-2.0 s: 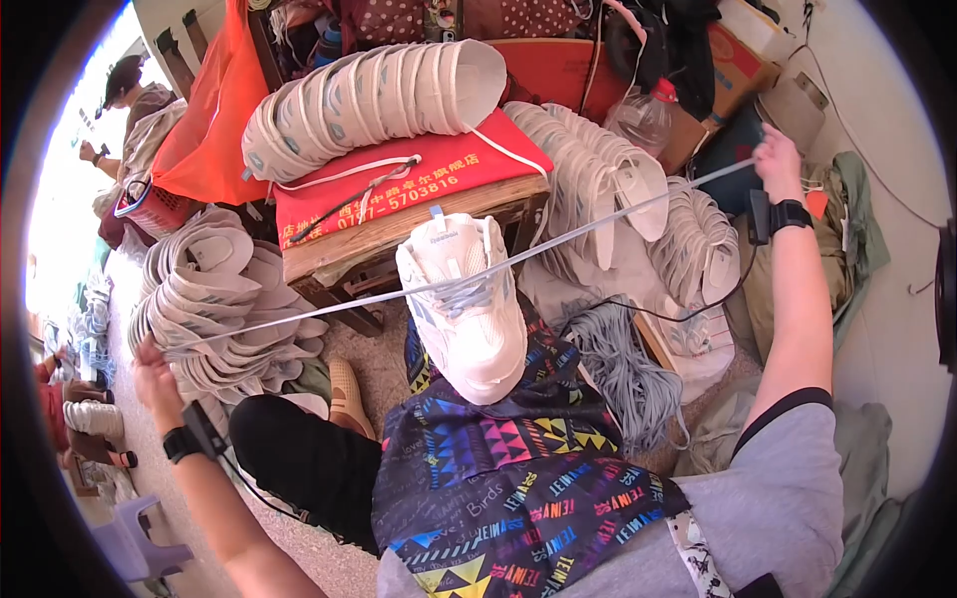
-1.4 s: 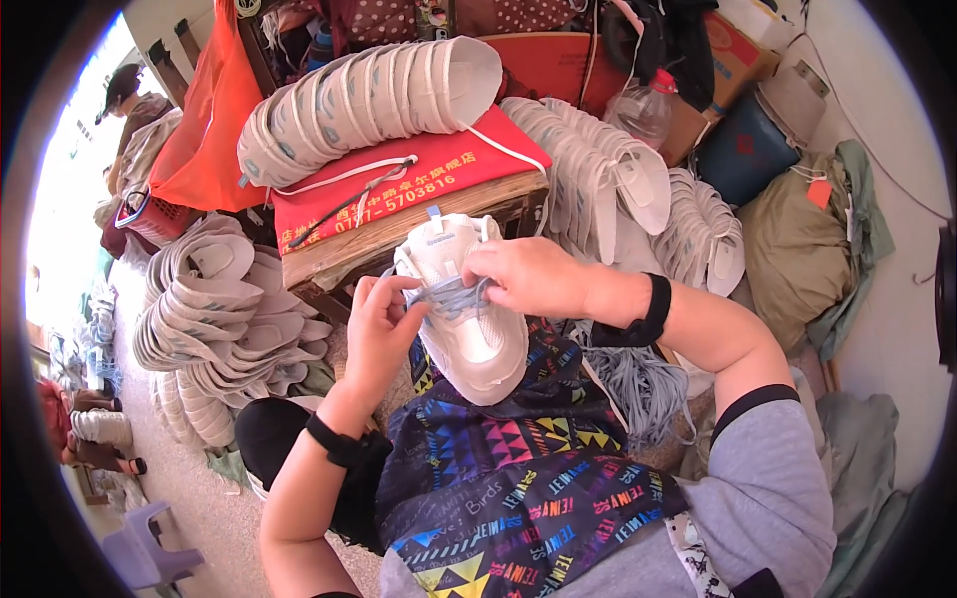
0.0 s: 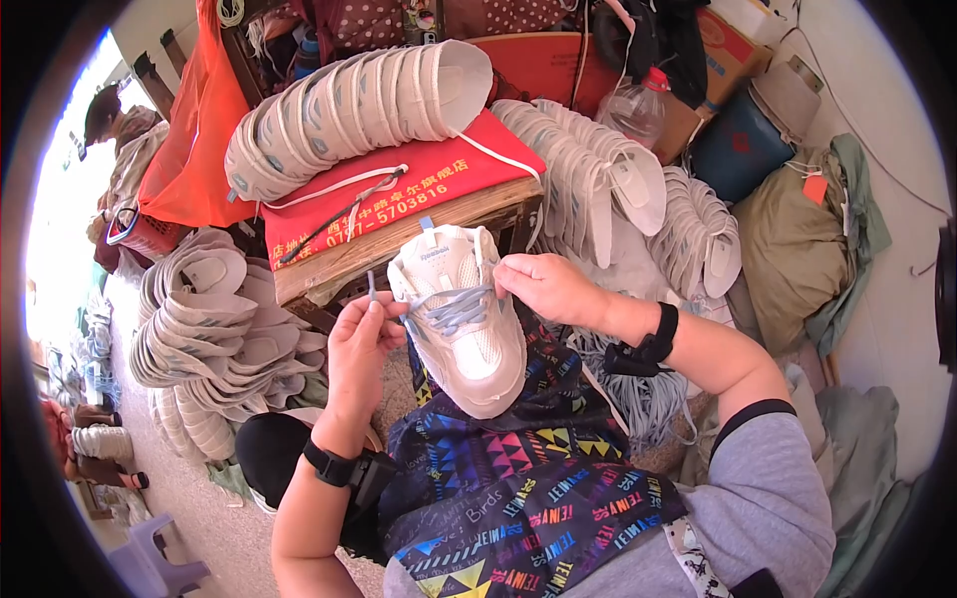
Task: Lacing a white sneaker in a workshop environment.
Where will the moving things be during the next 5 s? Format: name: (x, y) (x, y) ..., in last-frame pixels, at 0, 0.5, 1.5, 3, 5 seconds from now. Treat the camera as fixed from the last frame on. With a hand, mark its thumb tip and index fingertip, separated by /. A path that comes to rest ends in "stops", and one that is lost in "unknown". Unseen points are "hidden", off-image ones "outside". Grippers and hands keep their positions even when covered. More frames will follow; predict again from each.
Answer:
left hand: (374, 302)/(388, 296) (408, 309)/(422, 324) (410, 321)/(410, 296) (361, 312)/(367, 289) (396, 344)/(403, 332)
right hand: (500, 273)/(504, 287) (501, 291)/(521, 311) (501, 282)/(489, 268) (459, 273)/(461, 268) (470, 276)/(466, 265)

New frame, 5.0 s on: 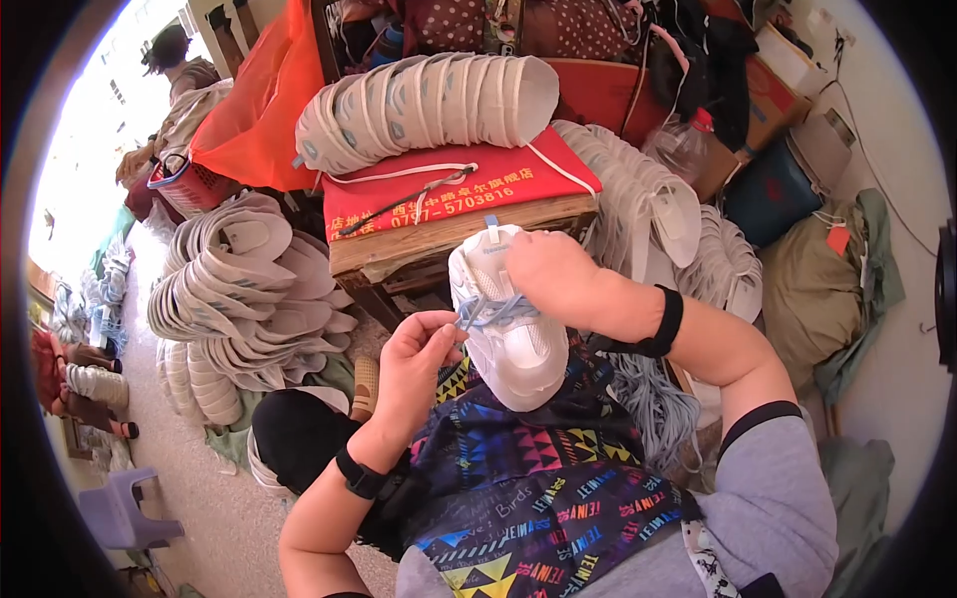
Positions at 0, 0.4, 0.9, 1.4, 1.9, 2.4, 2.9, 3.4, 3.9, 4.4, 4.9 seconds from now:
light blue shoelace: (493, 312) (491, 311) (492, 307) (498, 306) (508, 301) (519, 295) (514, 301) stops
left hand: (449, 327)/(457, 318) (459, 327)/(463, 318) (470, 329)/(470, 319) (482, 328)/(477, 321) (472, 293)/(467, 289) (481, 286)/(476, 284) (488, 285)/(484, 282) (495, 285)/(489, 278) (499, 284)/(496, 280) (497, 316)/(487, 294) (455, 323)/(453, 326)
right hand: (525, 276)/(523, 265) (506, 276)/(505, 262) (505, 279)/(493, 265) (507, 287)/(500, 274) (429, 214)/(433, 206) (521, 254)/(522, 244) (535, 282)/(540, 275) (533, 284)/(543, 276) (524, 287)/(532, 272) (597, 211)/(607, 204) (640, 177)/(649, 183)

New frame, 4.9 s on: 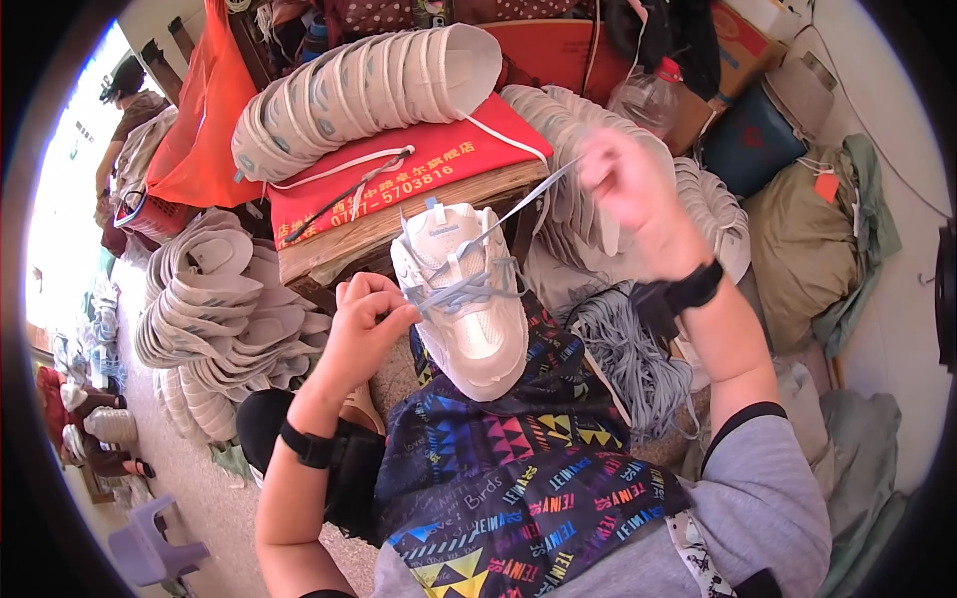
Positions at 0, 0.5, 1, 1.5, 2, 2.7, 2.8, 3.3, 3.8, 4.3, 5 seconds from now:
left hand: (408, 316)/(408, 319) (410, 277)/(403, 262) (387, 255)/(385, 244) (311, 274)/(307, 271) (222, 313)/(225, 292) (430, 277)/(425, 270) (439, 274)/(435, 268) (434, 275)/(423, 282) (415, 281)/(407, 276) (351, 289)/(355, 278) (199, 347)/(198, 336)
right hand: (593, 134)/(605, 140) (650, 136)/(651, 122) (485, 285)/(489, 273) (489, 287)/(494, 276) (521, 278)/(518, 271) (489, 255)/(488, 243) (488, 259)/(482, 246) (478, 276)/(490, 274) (496, 257)/(503, 262) (529, 249)/(528, 244) (710, 221)/(705, 213)

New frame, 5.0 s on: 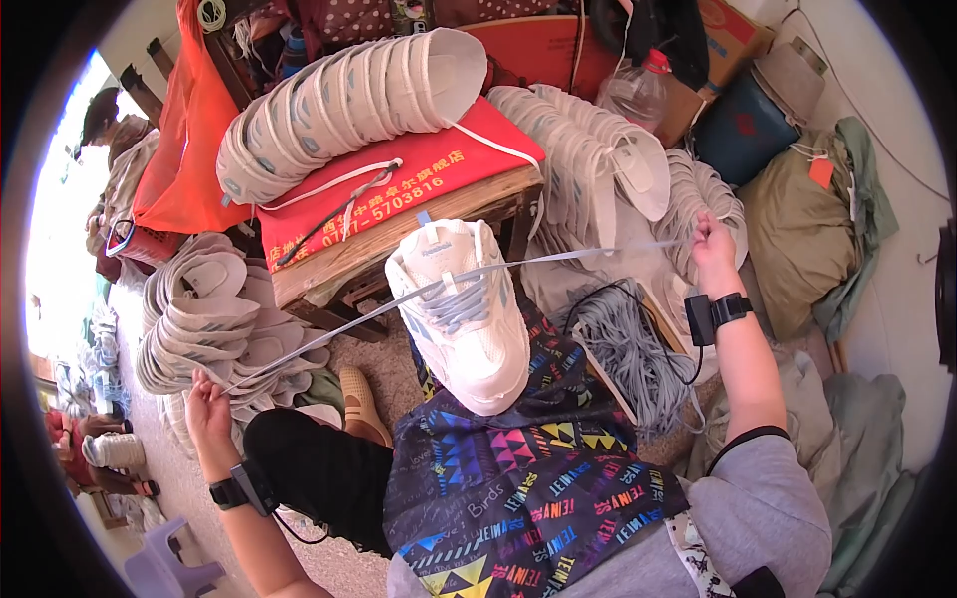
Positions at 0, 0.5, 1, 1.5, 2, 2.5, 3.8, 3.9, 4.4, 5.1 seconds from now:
white sneaker upper: (462, 315) (462, 315) (464, 316) (466, 318) (468, 319) (465, 319) (461, 340) (460, 328) (465, 315) (465, 314)
light blue shoelace: (455, 295) (456, 296) (456, 297) (454, 299) (455, 301) (453, 301) (439, 334) (440, 312) (453, 291) (454, 288)
left hand: (202, 374)/(200, 363) (358, 288)/(361, 282) (410, 305)/(408, 308) (407, 297)/(400, 287) (403, 302)/(411, 279) (406, 310)/(405, 288) (413, 279)/(433, 279) (389, 255)/(408, 255) (413, 323)/(404, 314) (261, 299)/(269, 306)
right hand: (704, 215)/(698, 207) (505, 245)/(501, 246) (494, 268)/(490, 249) (499, 262)/(483, 248) (502, 264)/(487, 249) (471, 270)/(483, 268) (347, 296)/(351, 306) (394, 193)/(381, 195) (559, 130)/(546, 126) (655, 92)/(649, 77)

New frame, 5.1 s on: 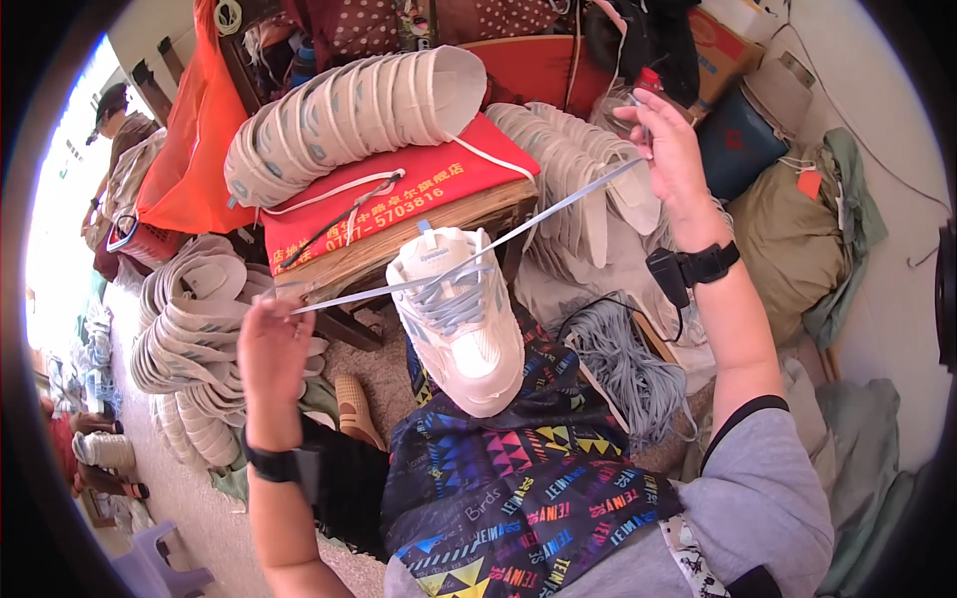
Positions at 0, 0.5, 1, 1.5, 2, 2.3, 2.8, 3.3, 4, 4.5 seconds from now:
light blue shoelace: (450, 293) (448, 298) (447, 298) (451, 298) (447, 300) (446, 302) (447, 302) (451, 304) (442, 307) (437, 310)
left hand: (259, 302)/(267, 309) (237, 301)/(250, 290) (406, 297)/(396, 279) (305, 283)/(322, 303) (215, 317)/(229, 308) (343, 309)/(343, 289) (394, 306)/(400, 314) (403, 300)/(398, 312) (365, 261)/(370, 272) (399, 256)/(405, 244)
right hand: (643, 105)/(638, 91) (524, 210)/(521, 212) (487, 260)/(490, 268) (486, 258)/(491, 256) (493, 267)/(481, 248) (481, 272)/(484, 262) (451, 219)/(461, 222) (429, 252)/(425, 246) (414, 262)/(416, 257) (377, 271)/(371, 270)

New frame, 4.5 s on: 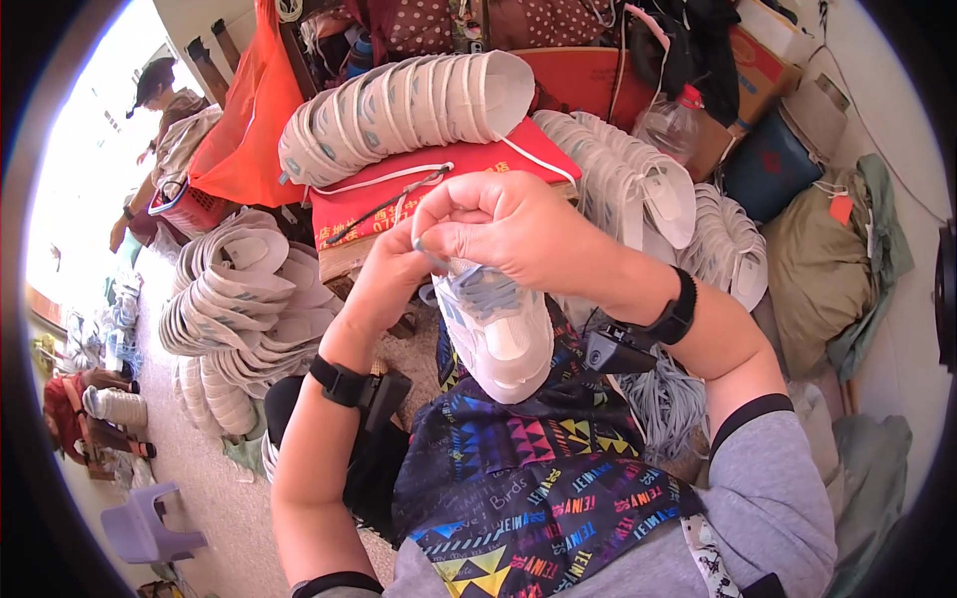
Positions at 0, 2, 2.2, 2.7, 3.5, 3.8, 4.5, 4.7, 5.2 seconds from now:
white sneaker upper: (495, 317) (494, 309) (495, 309) (497, 309) (492, 306) (496, 309) (377, 102) (326, 20) (313, 56)
light blue shoelace: (481, 289) (488, 288) (489, 286) (491, 287) (483, 284) (490, 291) (318, 171) hidden hidden
left hand: (451, 236)/(456, 229) (431, 274)/(427, 282) (434, 270)/(430, 270) (439, 284)/(439, 262) (433, 226)/(434, 231) (441, 262)/(453, 248) (291, 316)/(301, 306) (220, 404)/(226, 401) (316, 509)/(321, 508)
right hand: (433, 242)/(427, 241) (528, 245)/(521, 231) (531, 246)/(513, 234) (530, 256)/(526, 246) (481, 196)/(491, 199) (522, 217)/(498, 246) (381, 71)/(364, 75) (271, 79)/(282, 45) (327, 88)/(328, 69)

